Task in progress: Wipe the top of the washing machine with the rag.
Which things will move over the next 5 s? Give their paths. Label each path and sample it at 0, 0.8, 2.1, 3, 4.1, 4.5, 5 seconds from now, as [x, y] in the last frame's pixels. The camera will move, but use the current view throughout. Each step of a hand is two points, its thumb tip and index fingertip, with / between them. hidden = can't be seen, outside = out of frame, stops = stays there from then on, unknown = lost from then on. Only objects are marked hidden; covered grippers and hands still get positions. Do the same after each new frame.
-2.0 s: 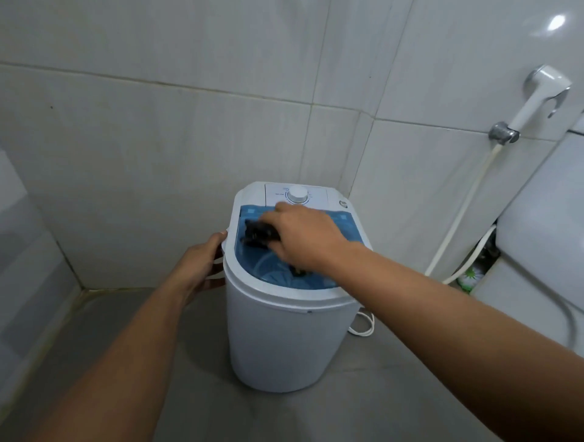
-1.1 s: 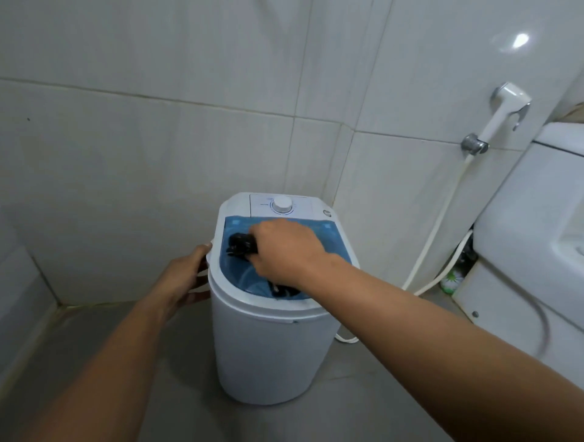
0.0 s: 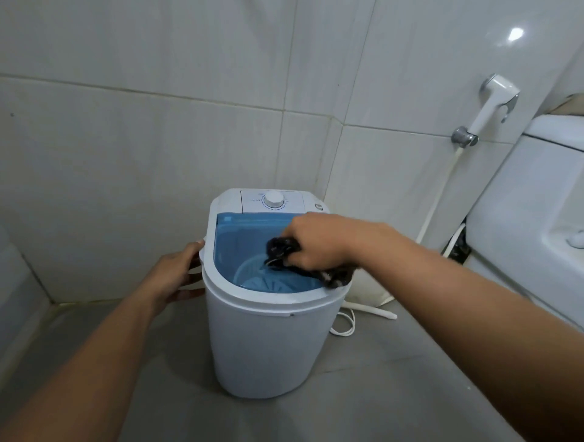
dark plaid rag: [292, 258] [298, 263] [300, 263] [276, 232] [297, 226] [323, 219] [310, 218]
right hand: [287, 261]/[293, 254] [271, 262]/[279, 253] [279, 267]/[287, 258] [282, 237]/[276, 223] [304, 237]/[305, 226] [328, 213]/[332, 213] [296, 213]/[310, 220]

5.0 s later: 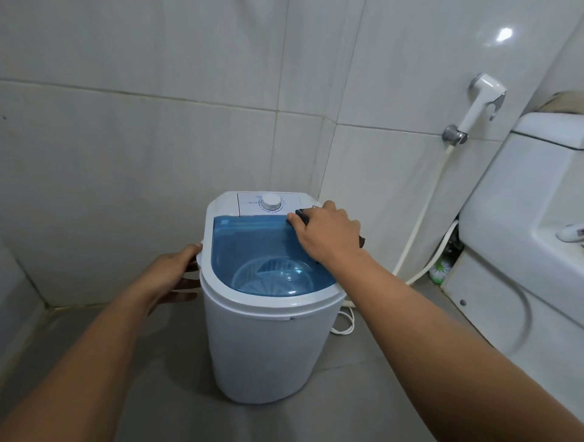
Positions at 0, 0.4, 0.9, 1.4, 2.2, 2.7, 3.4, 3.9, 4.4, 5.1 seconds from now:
dark plaid rag: [305, 217] [302, 216] [318, 215] [232, 228] [215, 206] [203, 209] [243, 219] [299, 222] [304, 234] [347, 246]
right hand: [290, 212]/[305, 218] [300, 216]/[307, 213] [314, 215]/[323, 212] [224, 227]/[239, 224] [208, 209]/[220, 204] [193, 213]/[207, 204] [237, 186]/[244, 187] [288, 196]/[300, 202] [283, 202]/[295, 212] [326, 216]/[339, 228]

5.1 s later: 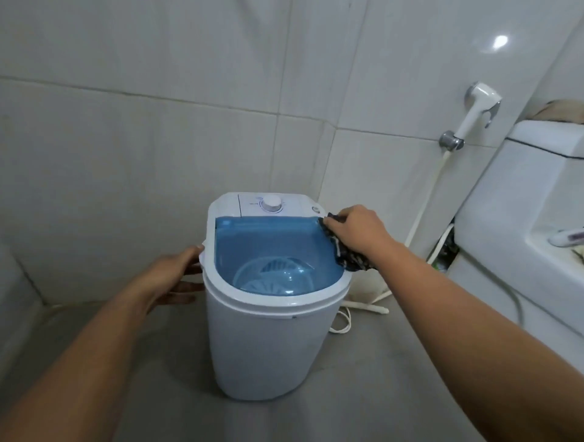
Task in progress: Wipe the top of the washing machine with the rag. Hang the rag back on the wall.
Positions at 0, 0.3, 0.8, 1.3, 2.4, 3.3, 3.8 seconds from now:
dark plaid rag: [345, 250] [323, 290] [232, 247] [246, 229] hidden hidden outside
left hand: [203, 245]/[212, 261] [204, 248]/[211, 265] [201, 249]/[212, 267] [182, 180]/[198, 204] unknown
right hand: [324, 220]/[337, 232] [299, 269]/[298, 262] [208, 220]/[223, 227] [245, 168]/[235, 201] unknown

